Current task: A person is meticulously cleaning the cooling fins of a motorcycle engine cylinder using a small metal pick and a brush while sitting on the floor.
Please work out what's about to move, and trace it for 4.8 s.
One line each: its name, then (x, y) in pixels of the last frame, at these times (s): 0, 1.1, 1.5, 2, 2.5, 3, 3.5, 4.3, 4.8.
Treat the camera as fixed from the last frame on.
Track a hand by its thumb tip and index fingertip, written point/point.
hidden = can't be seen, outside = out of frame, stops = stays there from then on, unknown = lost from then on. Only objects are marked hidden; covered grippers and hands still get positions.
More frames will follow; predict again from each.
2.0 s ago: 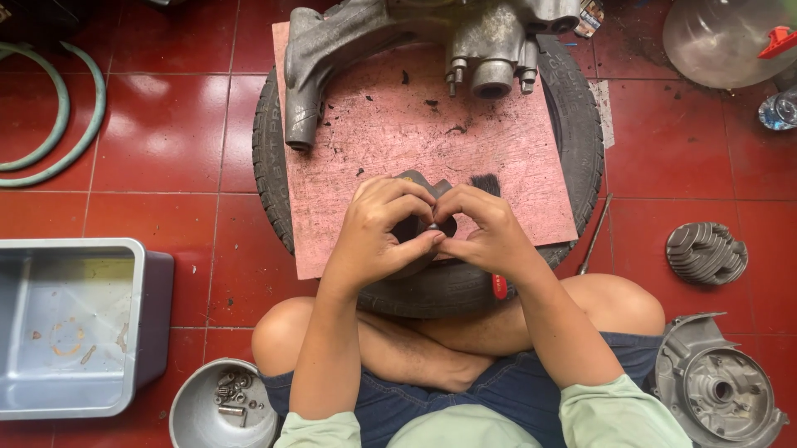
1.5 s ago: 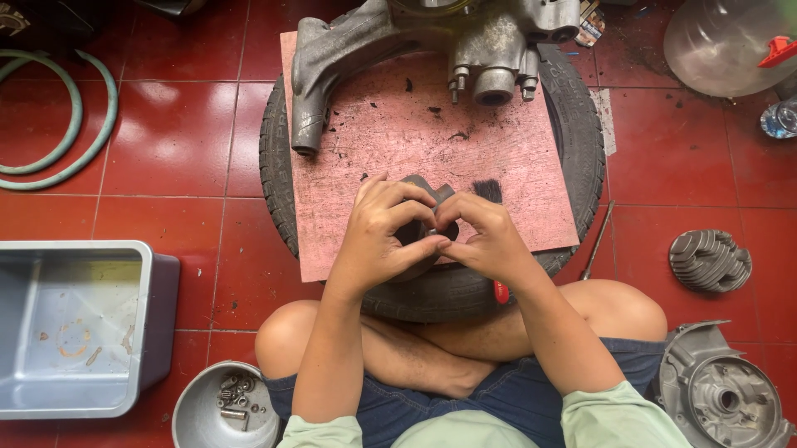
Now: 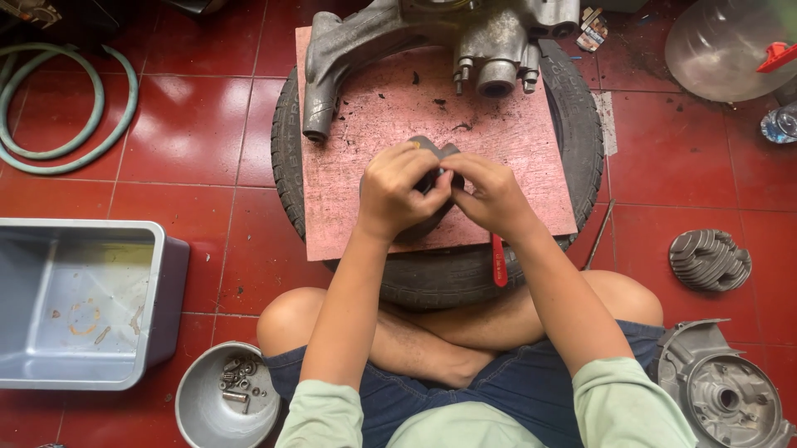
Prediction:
dark metal engine cylinder: (411, 190) (425, 151) stops
small red-handled metal pick: (441, 174) (449, 152) (449, 152) (446, 153) stops
left hand: (443, 168)/(439, 167) (448, 146)/(450, 137) (449, 152)/(449, 143) (455, 156)/(446, 140) (456, 152)/(446, 137) (456, 153)/(439, 146) stops
right hand: (442, 179)/(438, 167) (443, 167)/(451, 145) (437, 164)/(438, 146) (438, 163)/(441, 147) (434, 171)/(443, 154) (437, 168)/(446, 147) (440, 163)/(443, 151) (436, 165)/(440, 140) (438, 165)/(443, 149)

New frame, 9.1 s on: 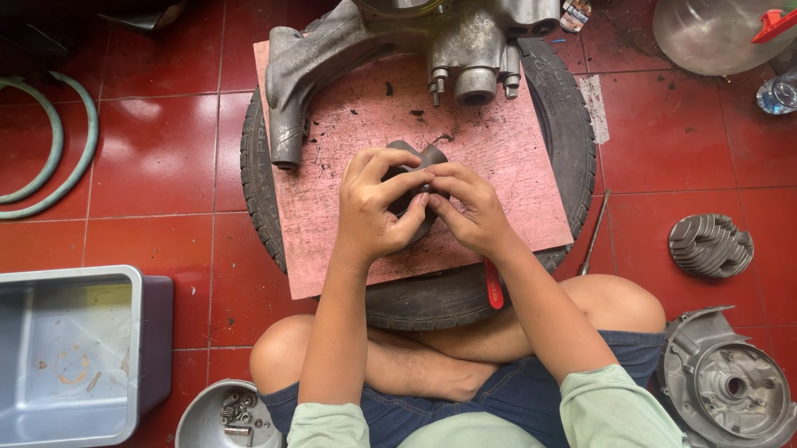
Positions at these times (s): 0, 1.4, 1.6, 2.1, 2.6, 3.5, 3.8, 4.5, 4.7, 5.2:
dark metal engine cylinder: (402, 197) (402, 196) (403, 195) (403, 195) (403, 195) (402, 196) (402, 196) (404, 199) (400, 203) (397, 215)
small red-handled metal pick: (425, 189) (424, 187) (428, 187) (427, 186) (427, 188) (425, 187) (427, 189) (429, 191) (441, 185) (438, 215)
left hand: (427, 194)/(430, 177) (435, 193)/(432, 171) (436, 191)/(428, 180) (435, 192)/(432, 174) (435, 191)/(429, 178) (435, 196)/(430, 174) (439, 193)/(425, 179) (441, 196)/(426, 183) (417, 215)/(416, 164) (420, 220)/(396, 179)
right hand: (426, 195)/(423, 184) (426, 195)/(425, 182) (421, 199)/(424, 177) (425, 195)/(422, 181) (422, 198)/(422, 180) (422, 199)/(427, 188) (422, 199)/(423, 182) (419, 204)/(424, 182) (430, 199)/(430, 184) (425, 229)/(432, 214)

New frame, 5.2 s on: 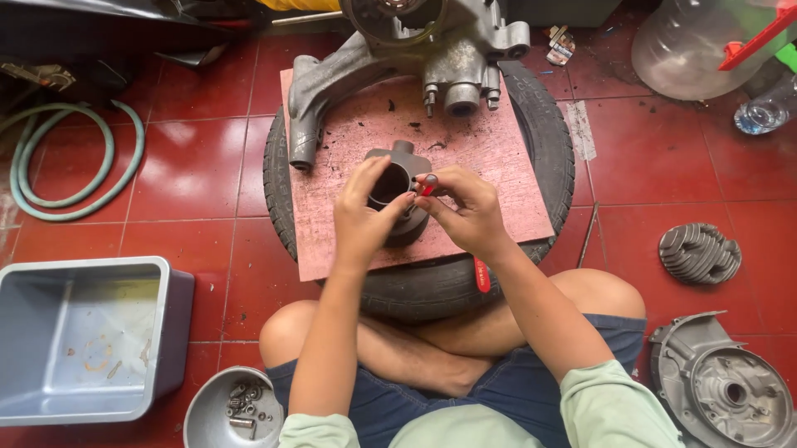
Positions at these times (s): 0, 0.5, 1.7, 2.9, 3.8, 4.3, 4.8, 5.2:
small red-handled metal pick: (428, 187) (425, 201) stops
left hand: (416, 201)/(396, 163) (428, 179)/(428, 153) (429, 203)/(403, 208) stops
right hand: (418, 199)/(424, 186) (420, 210)/(428, 190) (418, 212)/(424, 180) (423, 216)/(426, 176) stops

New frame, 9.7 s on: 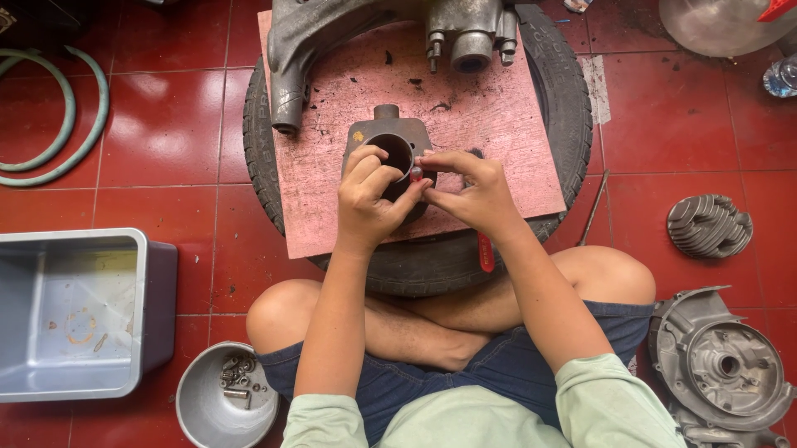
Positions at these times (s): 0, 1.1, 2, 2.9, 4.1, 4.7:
small red-handled metal pick: (415, 175) (417, 178) (474, 161) (457, 172) (426, 181) (426, 179)
left hand: (422, 178)/(400, 183) (423, 180)/(402, 182) (404, 204)/(396, 139) (422, 186)/(398, 135) (433, 183)/(418, 173) (434, 182)/(418, 175)
right hand: (416, 191)/(422, 164) (422, 183)/(424, 160) (457, 171)/(471, 153) (436, 181)/(448, 163) (425, 194)/(433, 150) (420, 194)/(433, 142)

